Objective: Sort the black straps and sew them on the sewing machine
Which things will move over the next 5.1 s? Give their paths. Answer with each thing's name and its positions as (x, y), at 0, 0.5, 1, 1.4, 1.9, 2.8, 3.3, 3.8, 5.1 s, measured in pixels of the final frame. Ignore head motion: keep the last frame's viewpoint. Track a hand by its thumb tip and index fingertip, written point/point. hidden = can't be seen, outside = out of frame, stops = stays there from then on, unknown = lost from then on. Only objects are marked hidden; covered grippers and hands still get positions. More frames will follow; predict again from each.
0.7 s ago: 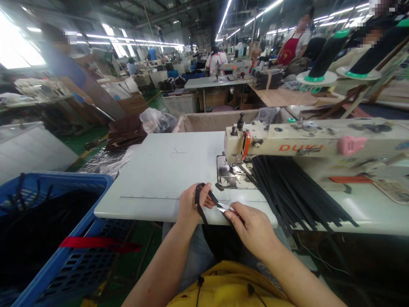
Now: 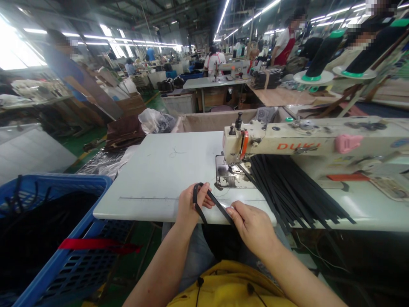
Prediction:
long black strap: (196, 191) (210, 193) (221, 206) (210, 197) (218, 189) (222, 189) (222, 190) (221, 189) (205, 193)
left hand: (211, 182)/(211, 191) (225, 187)/(225, 196) (218, 196)/(223, 180) (214, 177)/(215, 168) (225, 164)/(225, 159) (226, 163)/(227, 154) (225, 164)/(226, 154) (224, 163)/(224, 152) (211, 182)/(217, 175)
right hand: (229, 208)/(235, 217) (241, 225)/(227, 219) (237, 227)/(228, 227) (242, 220)/(226, 213) (249, 204)/(231, 191) (238, 191)/(230, 181) (239, 192)/(230, 181) (239, 195)/(230, 181) (231, 184)/(230, 172)

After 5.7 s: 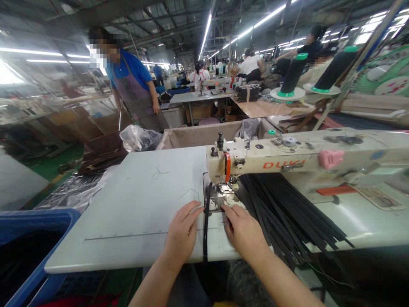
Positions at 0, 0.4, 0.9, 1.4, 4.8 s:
long black strap: (206, 217) (206, 220) (205, 222) (206, 230) (209, 222)
pink-handled thread snips: hidden (226, 214) (219, 211) (215, 203) (285, 179)
left hand: (193, 217)/(204, 208) (204, 205)/(204, 195) (202, 207)/(204, 209) (207, 211)/(210, 212) unknown
right hand: (228, 220)/(222, 206) (229, 219)/(222, 210) (219, 215)/(221, 216) (215, 205)/(218, 206) (301, 164)/(307, 147)

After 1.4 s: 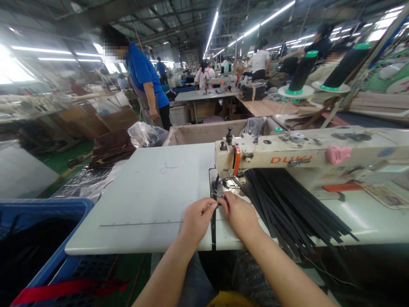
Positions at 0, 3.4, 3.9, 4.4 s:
pink-handled thread snips: (220, 198) (292, 174) stops
right hand: (222, 198)/(224, 200) (309, 158)/(315, 143) (283, 134)/(292, 133) (259, 208)/(268, 196)

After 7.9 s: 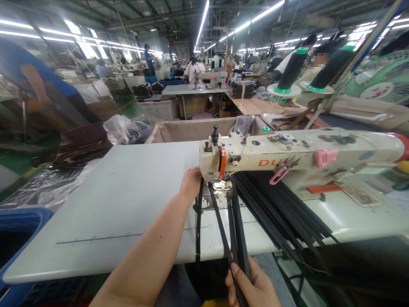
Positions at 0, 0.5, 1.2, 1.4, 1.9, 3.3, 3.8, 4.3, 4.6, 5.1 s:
long black strap: (199, 217) (199, 217) (207, 219) (204, 220) stops
small bunch of black straps: (238, 239) (237, 239) (240, 239) (238, 241) (236, 247) (234, 236) (233, 233) (232, 231) (233, 232) (232, 244)
short black strap: (219, 220) (219, 220) (218, 222) (217, 218) (214, 202) hidden hidden hidden hidden hidden
left hand: (203, 177)/(207, 174) (203, 177)/(207, 172) (209, 200)/(210, 190) (207, 200)/(212, 192) (207, 199)/(213, 194) (207, 177)/(210, 174) (208, 176)/(209, 169) (208, 174)/(210, 172) (205, 174)/(208, 172) (209, 205)/(213, 193)
right hand: (231, 260)/(228, 267) (231, 258)/(228, 265) (233, 254)/(229, 255) (235, 254)/(228, 259) (235, 267)/(230, 268) (226, 252)/(231, 253) (225, 246)/(231, 250) (224, 243)/(230, 248) (224, 245)/(230, 250) (232, 258)/(226, 264)

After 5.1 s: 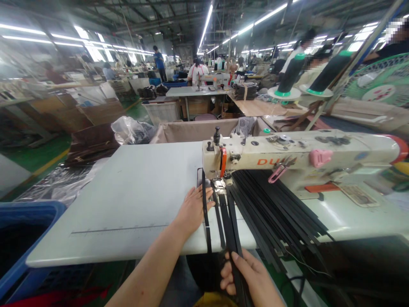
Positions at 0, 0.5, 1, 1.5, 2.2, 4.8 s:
long black strap: (206, 213) (208, 213) (206, 212) (206, 211) hidden (207, 204)
small bunch of black straps: (232, 237) (233, 240) (234, 237) (235, 235) (233, 229) (237, 232)
short black strap: (219, 220) (216, 206) hidden hidden hidden hidden
short black strap: hidden (224, 230) (224, 227) (222, 222) (219, 215) hidden
right hand: (231, 250)/(226, 257) (231, 258)/(227, 264) (230, 256)/(228, 261) (229, 250)/(230, 254) (225, 240)/(229, 244) (233, 253)/(232, 253)

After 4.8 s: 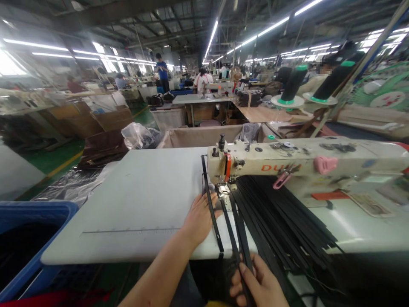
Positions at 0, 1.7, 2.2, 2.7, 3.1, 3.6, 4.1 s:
long black strap: (212, 209) hidden hidden (204, 216) (208, 216) (212, 220) (210, 221)
small bunch of black straps: (242, 239) (239, 229) (239, 230) (240, 230) (242, 234) (252, 208) (249, 201)
short black strap: (229, 229) (223, 219) (223, 219) (223, 218) (223, 229) (221, 213) (218, 200)
right hand: (238, 259)/(237, 261) (230, 239)/(235, 244) (228, 235)/(234, 243) (229, 235)/(234, 242) (236, 246)/(235, 244) (258, 224)/(259, 212) (256, 214)/(257, 214)

